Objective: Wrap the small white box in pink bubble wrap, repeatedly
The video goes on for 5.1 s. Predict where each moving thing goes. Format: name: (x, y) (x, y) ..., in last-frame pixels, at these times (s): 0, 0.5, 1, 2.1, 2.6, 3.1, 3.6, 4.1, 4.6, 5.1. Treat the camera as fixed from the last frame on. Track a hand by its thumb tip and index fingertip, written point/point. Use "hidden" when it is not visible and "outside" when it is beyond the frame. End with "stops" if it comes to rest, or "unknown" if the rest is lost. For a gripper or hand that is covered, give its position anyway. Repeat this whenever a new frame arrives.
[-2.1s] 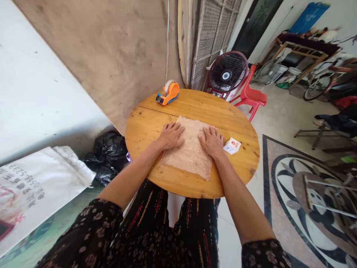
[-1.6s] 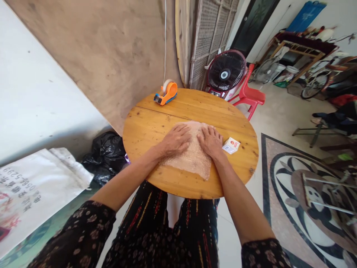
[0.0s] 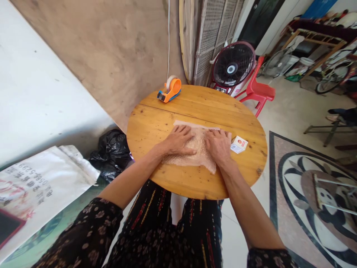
pink bubble wrap sheet: (199, 146) (196, 146) (197, 147) (196, 145) (195, 147) (191, 153) stops
small white box: (239, 145) (239, 145) (239, 145) (236, 142) (236, 138) (193, 144) (196, 141) stops
left hand: (195, 154)/(195, 134) (195, 153)/(195, 134) (192, 157)/(196, 141) (190, 162)/(197, 142) (190, 162)/(197, 142) (190, 161)/(196, 141) (191, 161)/(198, 134) (191, 161)/(197, 134) (194, 151)/(199, 133) (194, 147)/(198, 134)
right hand: (208, 138)/(206, 136) (200, 143)/(201, 138) (201, 143)/(201, 134) (227, 143)/(228, 134) (230, 145)/(238, 136) (191, 152)/(192, 142) (194, 148)/(194, 134) (194, 147)/(196, 135) (197, 146)/(199, 134) (198, 172)/(199, 163)

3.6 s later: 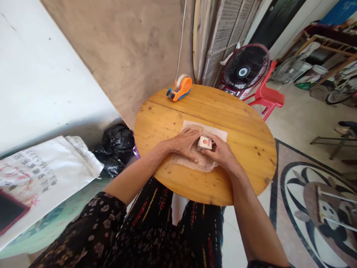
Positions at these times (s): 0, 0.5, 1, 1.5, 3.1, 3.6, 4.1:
pink bubble wrap sheet: (201, 153) (201, 153) (201, 154) (201, 153) (199, 146) (201, 143) (202, 140)
left hand: (198, 164)/(207, 136) (198, 164)/(206, 136) (203, 154)/(208, 135) (203, 150)/(207, 137) (204, 147)/(204, 142) (204, 147)/(209, 140) (200, 132)/(205, 137)
right hand: (202, 150)/(203, 136) (202, 150)/(204, 137) (206, 149)/(208, 137) (206, 176)/(207, 167) (208, 158)/(207, 162) (213, 149)/(210, 148) (214, 139)/(213, 143)

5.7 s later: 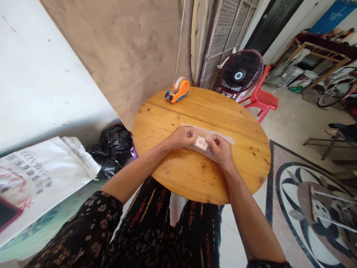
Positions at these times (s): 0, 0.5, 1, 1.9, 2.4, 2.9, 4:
right hand: (208, 139)/(211, 144) (210, 140)/(209, 143) (210, 140)/(210, 139) (209, 141)/(205, 139) (204, 144)/(200, 142) stops

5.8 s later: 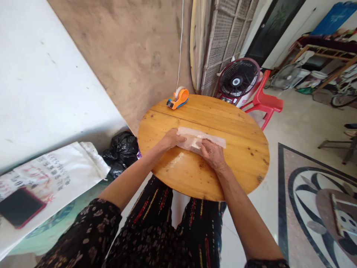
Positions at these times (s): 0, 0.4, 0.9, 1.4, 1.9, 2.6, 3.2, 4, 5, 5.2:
pink bubble wrap sheet: (197, 140) (197, 138) (200, 138) (202, 136) (202, 136) (207, 139) (208, 140) (211, 143) stops
left hand: (185, 139)/(182, 138) (186, 137)/(186, 137) (194, 136)/(193, 138) (200, 139)/(198, 143) (196, 145)/(199, 148) stops
right hand: (201, 144)/(198, 143) (200, 145)/(196, 143) (199, 144)/(195, 143) (200, 144)/(196, 142) (205, 145)/(202, 138) (210, 137)/(209, 131) (206, 123)/(208, 108) (208, 126)/(210, 117) (210, 129)/(216, 120) (208, 130)/(213, 122)

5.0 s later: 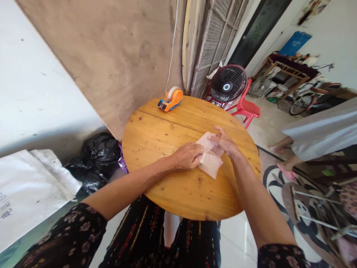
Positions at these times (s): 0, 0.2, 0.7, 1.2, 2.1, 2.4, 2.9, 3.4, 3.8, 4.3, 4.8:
right hand: (207, 137)/(212, 127) (206, 138)/(209, 128) (203, 133)/(206, 126) (208, 135)/(211, 130) (216, 148)/(218, 151) (213, 153)/(214, 158) (211, 164)/(212, 167) (211, 162)/(212, 168) (210, 164)/(214, 170) (213, 162)/(217, 168) (208, 163)/(210, 164)

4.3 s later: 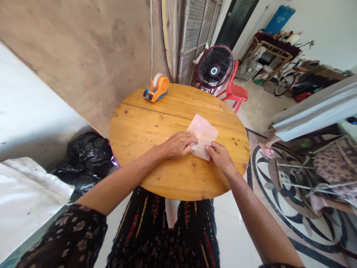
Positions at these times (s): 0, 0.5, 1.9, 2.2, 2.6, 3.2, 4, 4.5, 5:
pink bubble wrap sheet: (202, 137) (200, 138) (199, 132) (200, 131) (199, 131) (200, 131) (196, 131) (197, 136) (195, 135)
left hand: (189, 145)/(197, 145) (189, 146)/(198, 146) (192, 144)/(194, 145) (190, 145)/(199, 134) (191, 144)/(200, 133) (194, 147)/(193, 142) (192, 146)/(193, 140) (192, 148)/(193, 141) (194, 145)/(191, 143)
right hand: (206, 146)/(210, 152) (200, 148)/(203, 149) (195, 146)/(193, 145) (192, 146)/(189, 146) (192, 144)/(189, 144) (198, 147)/(188, 144) (198, 145)/(188, 146) (196, 147)/(187, 147) (200, 146)/(189, 147)

